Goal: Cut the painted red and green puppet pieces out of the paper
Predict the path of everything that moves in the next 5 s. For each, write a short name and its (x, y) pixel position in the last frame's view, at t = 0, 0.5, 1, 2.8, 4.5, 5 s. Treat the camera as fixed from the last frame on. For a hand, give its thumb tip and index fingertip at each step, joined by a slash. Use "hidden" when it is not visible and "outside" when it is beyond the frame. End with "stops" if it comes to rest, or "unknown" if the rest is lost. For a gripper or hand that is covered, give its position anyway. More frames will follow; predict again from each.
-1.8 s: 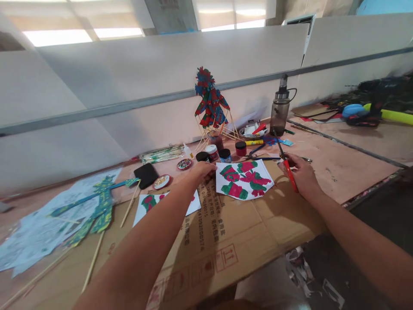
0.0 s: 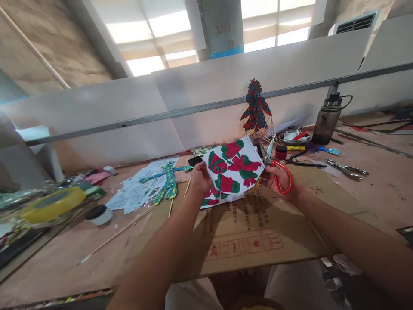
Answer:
red and yellow handled scissors: (271, 166) (282, 162) (287, 161) (270, 170) (266, 173) (260, 183)
paper sheet with red and green puppet pieces: (233, 170) (240, 167) (246, 173) (235, 166) (215, 159) (219, 160)
left hand: (207, 163)/(207, 160) (211, 172)/(211, 165) (209, 169)/(220, 168) (222, 177)/(216, 165) (224, 178)/(217, 167) (227, 179)/(222, 163)
right hand: (264, 168)/(260, 168) (269, 166)/(266, 161) (272, 164)/(275, 161) (258, 177)/(252, 173) (257, 174)/(254, 173) (251, 188)/(249, 187)

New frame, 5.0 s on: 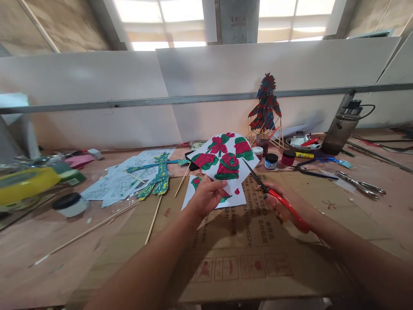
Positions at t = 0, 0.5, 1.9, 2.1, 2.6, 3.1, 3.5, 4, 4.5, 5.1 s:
paper sheet with red and green puppet pieces: (224, 158) (225, 159) (232, 162) (233, 162) (233, 162) (234, 162) (233, 163) (232, 162) (236, 163) (237, 163)
left hand: (232, 182)/(226, 162) (232, 184)/(227, 160) (237, 188)/(235, 171) (238, 189)/(237, 173) (237, 189)/(237, 173) (238, 189)/(237, 171) (238, 189)/(237, 172) (235, 187)/(232, 164) (239, 190)/(237, 166) (240, 191)/(239, 168)

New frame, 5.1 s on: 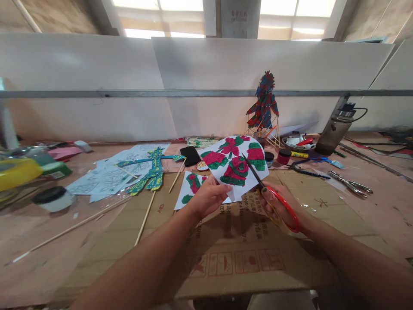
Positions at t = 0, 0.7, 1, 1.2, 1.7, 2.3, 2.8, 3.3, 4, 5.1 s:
red and yellow handled scissors: (265, 188) (266, 187) (266, 187) (265, 187) (270, 191) (268, 188) (269, 188) (273, 191) stops
left hand: (236, 188)/(236, 165) (238, 190)/(238, 176) (233, 180)/(233, 168) (219, 162)/(222, 161) (231, 169)/(229, 165) (229, 170)/(225, 165) (230, 170)/(227, 160) (233, 171)/(230, 167) (235, 172)/(229, 172) (236, 173)/(230, 173)
right hand: (258, 189)/(257, 197) (256, 189)/(262, 200) (255, 190)/(261, 197) (254, 192)/(260, 197) (264, 185)/(266, 200) (263, 187)/(263, 199) (257, 189)/(262, 197) (265, 185)/(267, 203) (265, 183)/(265, 200) (261, 182)/(264, 202)

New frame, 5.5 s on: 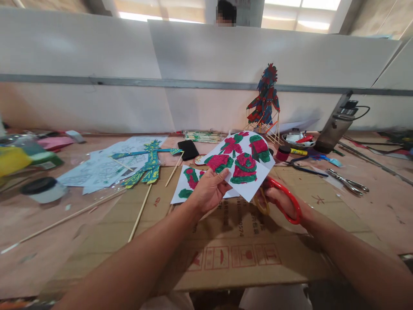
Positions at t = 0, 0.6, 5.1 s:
red and yellow handled scissors: (273, 189) (275, 190) (288, 197)
paper sheet with red and green puppet pieces: (237, 158) (238, 160) (248, 168)
left hand: (233, 168)/(229, 164) (238, 172)/(234, 170) (222, 174)/(226, 171)
right hand: (260, 193)/(260, 194) (255, 185)/(263, 195) (270, 176)/(274, 187)

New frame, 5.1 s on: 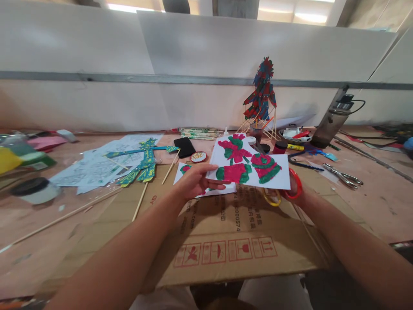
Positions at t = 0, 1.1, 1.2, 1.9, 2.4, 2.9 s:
red and yellow handled scissors: (284, 191) (295, 171) (294, 166) (271, 166) (270, 167) (275, 167)
paper sheet with red and green puppet pieces: (244, 164) (219, 158) (219, 157) (226, 155) (227, 158) (230, 158)
left hand: (218, 170)/(222, 167) (196, 157)/(200, 152) (196, 157)/(200, 151) (201, 159)/(209, 149) (203, 161)/(211, 152) (199, 161)/(206, 154)
right hand: (266, 172)/(270, 182) (292, 171)/(292, 171) (283, 163)/(286, 162) (267, 162)/(257, 167) (260, 175)/(259, 165) (264, 173)/(268, 158)

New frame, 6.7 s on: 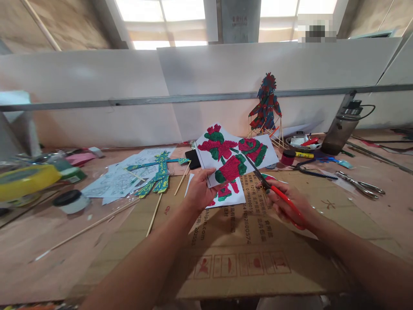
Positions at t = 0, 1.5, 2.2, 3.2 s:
paper sheet with red and green puppet pieces: (232, 155) (237, 159) (236, 161) (235, 163)
left hand: (216, 170)/(212, 165) (224, 174)/(220, 164) (223, 175)/(222, 168) (227, 179)/(226, 158)
right hand: (259, 196)/(254, 189) (259, 193)/(261, 196) (261, 193)/(256, 188) (259, 193)/(259, 194)

